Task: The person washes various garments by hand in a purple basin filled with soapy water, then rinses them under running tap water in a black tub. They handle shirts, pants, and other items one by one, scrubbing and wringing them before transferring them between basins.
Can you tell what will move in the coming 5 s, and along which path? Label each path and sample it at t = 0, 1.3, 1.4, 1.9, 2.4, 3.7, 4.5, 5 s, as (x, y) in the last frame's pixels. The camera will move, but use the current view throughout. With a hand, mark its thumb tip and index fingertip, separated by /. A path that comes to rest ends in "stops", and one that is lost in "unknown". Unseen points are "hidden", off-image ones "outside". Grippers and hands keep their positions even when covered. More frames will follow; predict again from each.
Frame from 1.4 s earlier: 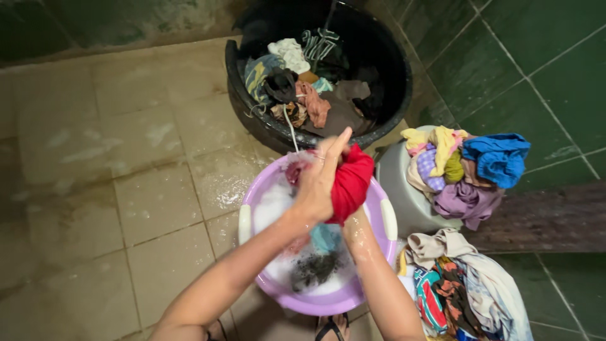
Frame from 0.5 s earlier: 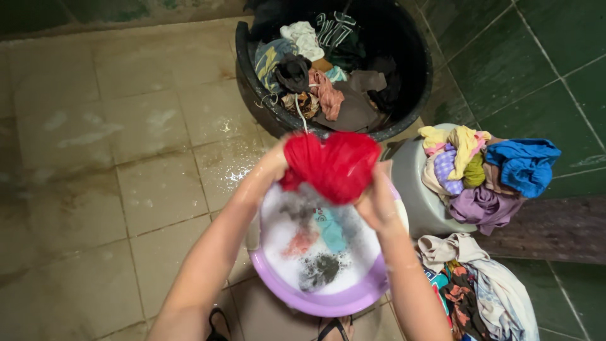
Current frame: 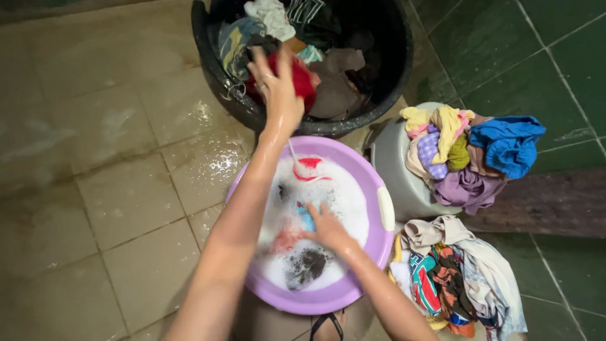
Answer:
red garment: (289, 81) (279, 93) stops
light blue garment: (306, 218) (327, 195) (306, 195) (333, 173) (322, 165) (325, 88) stops
red, white and teal drawstring shorts: (309, 169) (309, 169) (309, 169) (309, 169) (309, 169) (309, 169) (305, 191) (416, 172)
left hand: (304, 94)/(290, 55) (292, 204)/(288, 200) (306, 187)/(301, 184) (306, 125)/(324, 132) (311, 134)/(317, 139) (281, 222)/(283, 212) (287, 217)/(287, 191) (322, 164)/(307, 132)
right hand: (304, 229)/(310, 203) (305, 201)/(310, 186) (312, 190)/(315, 179) (346, 145)/(338, 138) (334, 129)/(330, 138) (305, 201)/(308, 177) (300, 164)/(302, 162) (471, 159)/(467, 131)

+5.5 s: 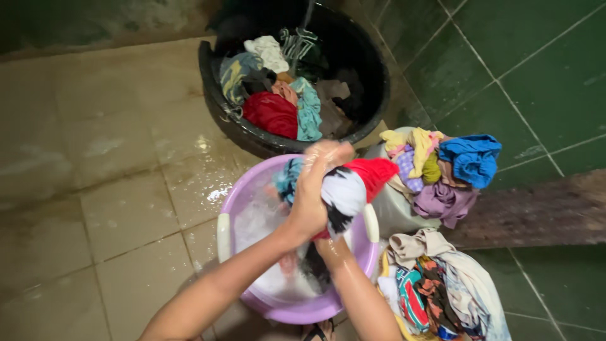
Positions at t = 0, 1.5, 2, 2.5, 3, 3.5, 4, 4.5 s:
red, white and teal drawstring shorts: (343, 188) (326, 94) stops
orange and black garment: (288, 262) (288, 262) (312, 217) (294, 204) (318, 197) (284, 217) (287, 196) (307, 188)
black underwear with lettered waistband: hidden (259, 243) (273, 244) stops
left hand: (343, 180)/(340, 149) (274, 225)/(273, 219) (293, 216)/(296, 222) (260, 283)/(262, 276) (315, 217)/(319, 211) (286, 205)/(283, 196) (289, 230)/(267, 178) (310, 185)/(308, 165)
right hand: (338, 186)/(323, 176) (305, 231)/(298, 224) (352, 192)/(353, 192) (292, 227)/(296, 221) (321, 218)/(324, 179) (273, 233)/(282, 226) (298, 182)/(293, 177) (334, 184)/(314, 184)

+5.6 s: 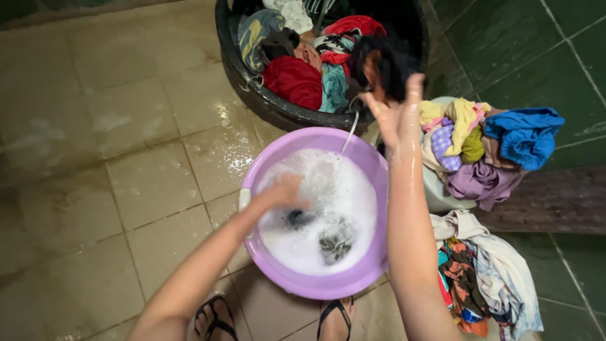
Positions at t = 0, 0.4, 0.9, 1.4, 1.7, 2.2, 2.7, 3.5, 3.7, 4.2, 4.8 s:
orange and black garment: (382, 68) (356, 79) stops
black underwear with lettered waistband: (296, 218) (296, 218) hidden hidden hidden (340, 162) (342, 167) (385, 69) (349, 107) stops
dark olive garment: (334, 243) (331, 243) (317, 217) (337, 187) (314, 181) (357, 187) (348, 188) (337, 189) (330, 189) (326, 196) (337, 188)
left hand: (309, 211)/(306, 173) (283, 203)/(283, 193) (295, 189)/(292, 188) (321, 153)/(320, 150) (296, 190)/(298, 178) (337, 162)/(341, 144) (333, 152)/(327, 147) (323, 196)/(317, 169) (307, 195)/(301, 177) (332, 171)/(326, 168) (326, 155)/(312, 137)
right hand: (413, 82)/(386, 79) (317, 232)/(330, 208) (311, 185)/(322, 182) (353, 163)/(364, 164) (318, 200)/(323, 175) (321, 179)/(327, 165) (360, 142)/(341, 132) (412, 87)/(396, 65) (356, 127)/(378, 114) (343, 197)/(343, 182) (378, 175)/(384, 179)

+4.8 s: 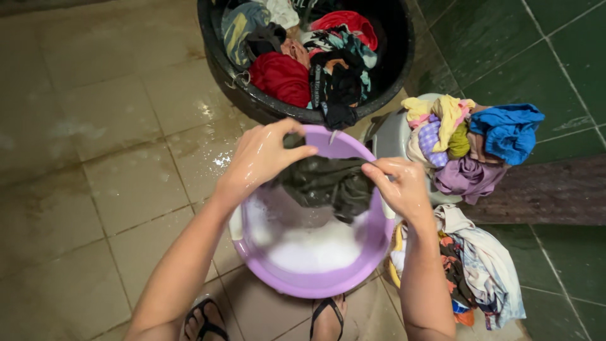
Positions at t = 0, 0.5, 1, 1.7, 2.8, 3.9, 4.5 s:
dark olive garment: (327, 183) (314, 177) (308, 170) (317, 189) (293, 176) (372, 153) (370, 189)
left hand: (315, 150)/(300, 132) (295, 162)/(286, 151) (273, 179)/(275, 177) (289, 237)/(285, 234) (313, 208)/(308, 172) (323, 179)/(314, 139) (289, 150)/(285, 130)
right hand: (367, 169)/(373, 173) (369, 168)/(372, 166) (311, 187)/(311, 181) (290, 230)/(291, 225) (314, 184)/(315, 177) (440, 158)/(435, 132) (419, 198)/(451, 187)

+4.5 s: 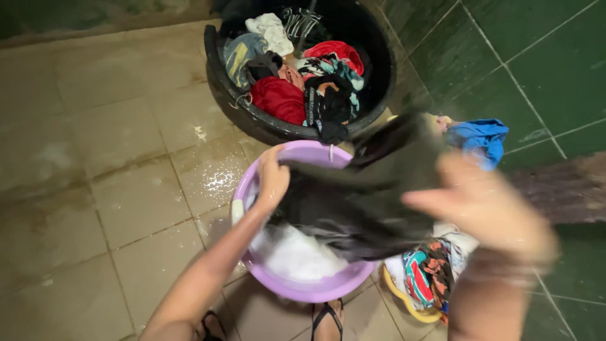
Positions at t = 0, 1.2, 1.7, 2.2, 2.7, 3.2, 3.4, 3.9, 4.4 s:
dark olive garment: (360, 199) (309, 210) (448, 170) (334, 174) (320, 177) (296, 188) (306, 168) (287, 215) (286, 207)
left hand: (286, 166)/(283, 148) (307, 235)/(301, 184) (322, 195)/(309, 168) (361, 164)/(363, 150) (301, 172)/(305, 162) (318, 160)/(316, 134) (297, 150)/(298, 140) (306, 199)/(310, 202) (266, 193)/(273, 195)
right hand: (402, 204)/(429, 194) (322, 183)/(327, 172) (449, 178)/(447, 163) (319, 190)/(320, 171) (309, 190)/(310, 176) (341, 179)/(304, 171) (361, 168)/(342, 150) (270, 264)/(268, 254) (303, 217)/(318, 191)

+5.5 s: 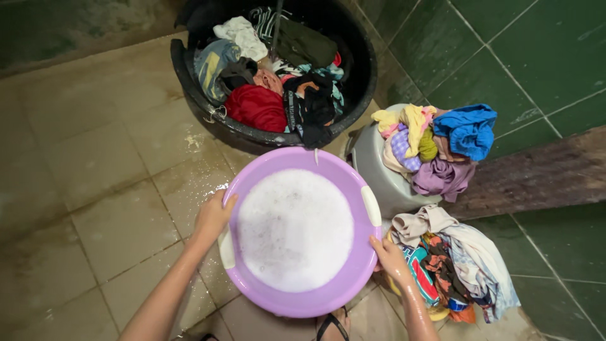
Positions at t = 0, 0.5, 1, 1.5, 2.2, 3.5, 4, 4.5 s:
purple basin: (299, 231) (292, 237) (249, 217) (168, 205) (66, 131) (73, 86) (77, 99) (75, 94)
left hand: (233, 198)/(226, 196) (245, 206)/(243, 221) (237, 211)/(250, 216) (185, 216)/(197, 209) (56, 223)/(52, 220) (182, 130)/(168, 130) (190, 98)/(179, 99) (190, 94)/(176, 96)
right hand: (372, 239)/(370, 251) (358, 222)/(357, 232) (215, 231)/(245, 232) (81, 322)/(110, 301) (205, 52)/(202, 54) (205, 59)/(194, 61) (205, 48)/(196, 54) (219, 81)/(208, 85)

